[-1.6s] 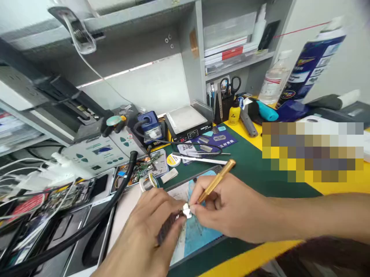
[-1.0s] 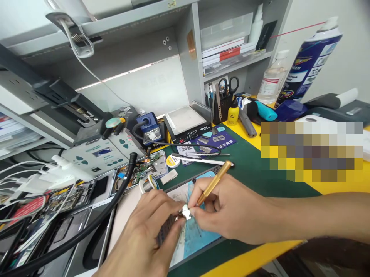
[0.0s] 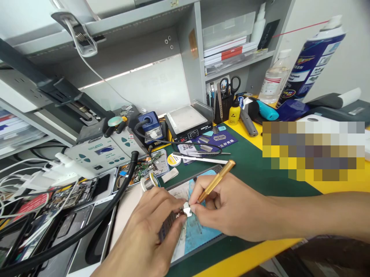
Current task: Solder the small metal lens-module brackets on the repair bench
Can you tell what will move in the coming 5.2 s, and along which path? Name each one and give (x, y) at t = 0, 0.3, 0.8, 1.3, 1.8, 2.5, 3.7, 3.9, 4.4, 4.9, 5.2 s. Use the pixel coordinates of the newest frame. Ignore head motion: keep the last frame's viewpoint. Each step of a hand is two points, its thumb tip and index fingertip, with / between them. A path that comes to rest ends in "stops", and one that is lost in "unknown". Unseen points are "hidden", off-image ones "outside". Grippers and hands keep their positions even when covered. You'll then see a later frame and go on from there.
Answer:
gold-handled precision knife: (213, 185) (213, 185) (214, 185) (214, 185) (214, 185) (216, 183) (215, 183) (216, 182) (209, 175) (216, 179) (216, 179)
right hand: (197, 210)/(196, 211) (197, 210)/(196, 212) (197, 211)/(196, 213) (198, 210)/(195, 212) (198, 210)/(195, 212) (198, 212)/(198, 210) (195, 210)/(198, 211) (195, 210)/(197, 210) (184, 205)/(195, 200) (186, 204)/(203, 202) (186, 204)/(202, 204)

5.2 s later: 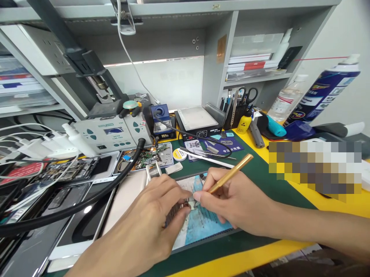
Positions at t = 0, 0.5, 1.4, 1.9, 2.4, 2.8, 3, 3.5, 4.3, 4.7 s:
gold-handled precision knife: (227, 177) (226, 180) (228, 179) (229, 179) (229, 180) (229, 180) (228, 180) (228, 173) (232, 185) (232, 186)
left hand: (185, 206)/(196, 204) (185, 206)/(191, 211) (185, 206)/(191, 210) (184, 206)/(198, 203) stops
right hand: (193, 196)/(210, 198) (193, 199)/(211, 200) (195, 197)/(211, 201) (196, 197)/(211, 201) (195, 196)/(210, 201) (195, 196)/(210, 201) (195, 197)/(212, 203) (200, 202)/(204, 197) (203, 206)/(206, 207) (204, 208)/(205, 210)

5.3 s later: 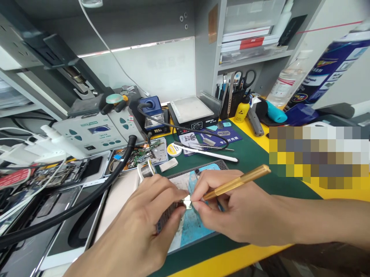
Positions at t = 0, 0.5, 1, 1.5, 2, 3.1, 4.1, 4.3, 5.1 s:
gold-handled precision knife: (231, 185) (232, 189) (232, 190) (232, 188) (230, 190) (231, 186) (228, 185) (227, 186) (228, 178)

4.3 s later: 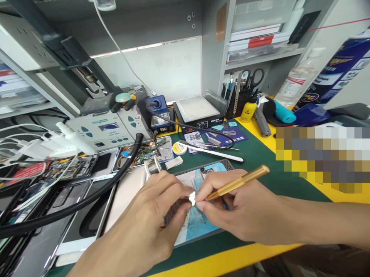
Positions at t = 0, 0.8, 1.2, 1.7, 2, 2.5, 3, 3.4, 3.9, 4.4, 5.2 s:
gold-handled precision knife: (233, 185) (234, 176) (236, 181) (235, 181) (234, 182) (235, 181) (235, 182) (234, 182) (232, 181) (228, 163) (227, 163)
right hand: (204, 205)/(205, 210) (204, 200)/(208, 203) (207, 202)/(212, 206) (208, 203)/(211, 207) (207, 202)/(210, 207) (206, 202)/(211, 207) (207, 204)/(211, 208) (205, 204)/(208, 208) (204, 202)/(206, 206) (200, 192)/(206, 187) (198, 191)/(206, 184)

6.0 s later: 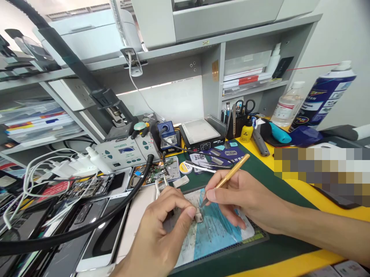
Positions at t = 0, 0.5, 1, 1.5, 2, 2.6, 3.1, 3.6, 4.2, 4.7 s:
gold-handled precision knife: (227, 178) (225, 179) (226, 181) (224, 180) (225, 181) (227, 178) (226, 186) (228, 191) stops
small phone circuit board with metal lens bracket: (180, 216) (183, 218) (183, 218) (180, 218) (181, 217) (184, 218) (188, 223) stops
left hand: (192, 208)/(195, 223) (192, 214)/(197, 215) (193, 211)/(197, 220) (191, 212)/(197, 224) (193, 213)/(199, 217) (187, 213)/(192, 216) (194, 221)/(201, 217) (194, 221)/(202, 219) (194, 222)/(204, 217) (193, 221)/(204, 215)
right hand: (205, 199)/(211, 197) (203, 196)/(210, 199) (200, 197)/(213, 205) (197, 192)/(213, 214) (199, 196)/(215, 209) (200, 197)/(210, 198) (202, 209)/(212, 210) (204, 212)/(209, 219) (206, 216)/(210, 219) (206, 215)/(210, 220)

